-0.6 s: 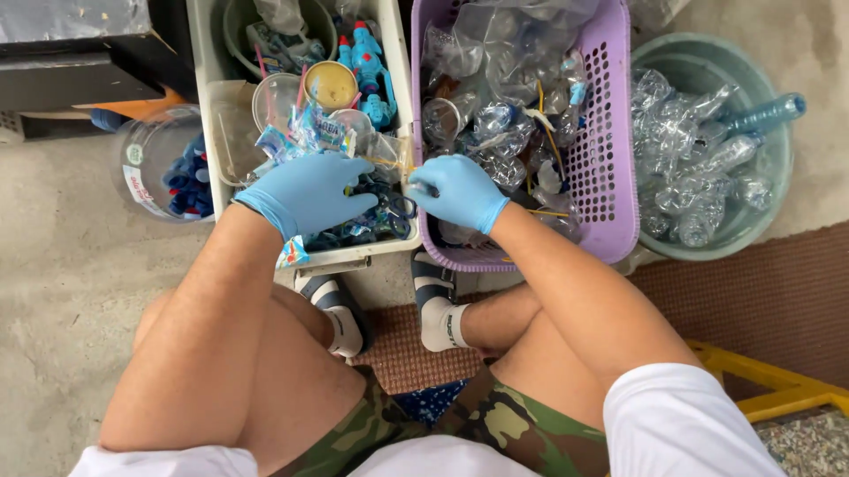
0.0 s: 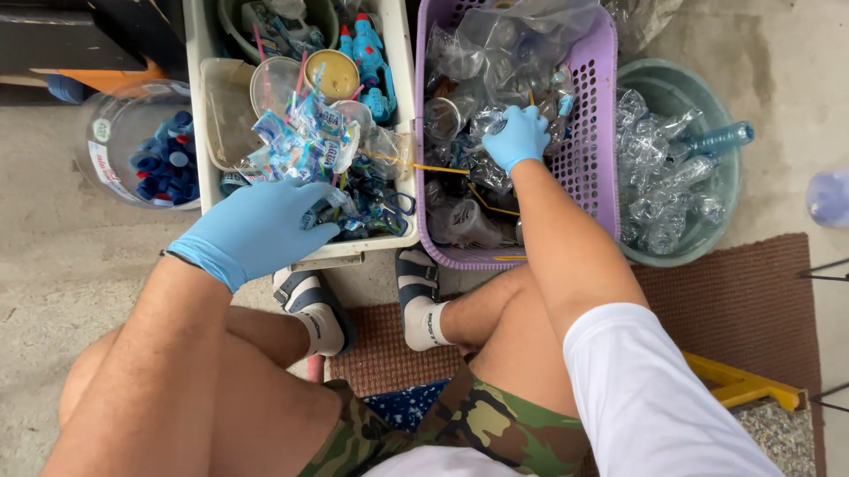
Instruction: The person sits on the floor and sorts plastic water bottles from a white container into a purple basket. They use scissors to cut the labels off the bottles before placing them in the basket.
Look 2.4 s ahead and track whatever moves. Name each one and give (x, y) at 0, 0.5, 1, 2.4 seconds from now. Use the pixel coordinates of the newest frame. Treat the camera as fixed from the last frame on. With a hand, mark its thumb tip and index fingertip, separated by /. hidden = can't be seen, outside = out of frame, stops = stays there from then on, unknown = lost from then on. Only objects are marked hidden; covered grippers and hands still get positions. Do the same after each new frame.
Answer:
clear plastic bottle with blue label: (496, 125) (490, 130) (514, 133) (278, 97)
left hand: (330, 226)/(324, 199) (342, 208)/(342, 178) (363, 195)/(355, 161) (333, 105)/(267, 56)
right hand: (486, 135)/(502, 122) (470, 190)/(514, 120) (509, 164)/(556, 114) (392, 211)/(394, 211)

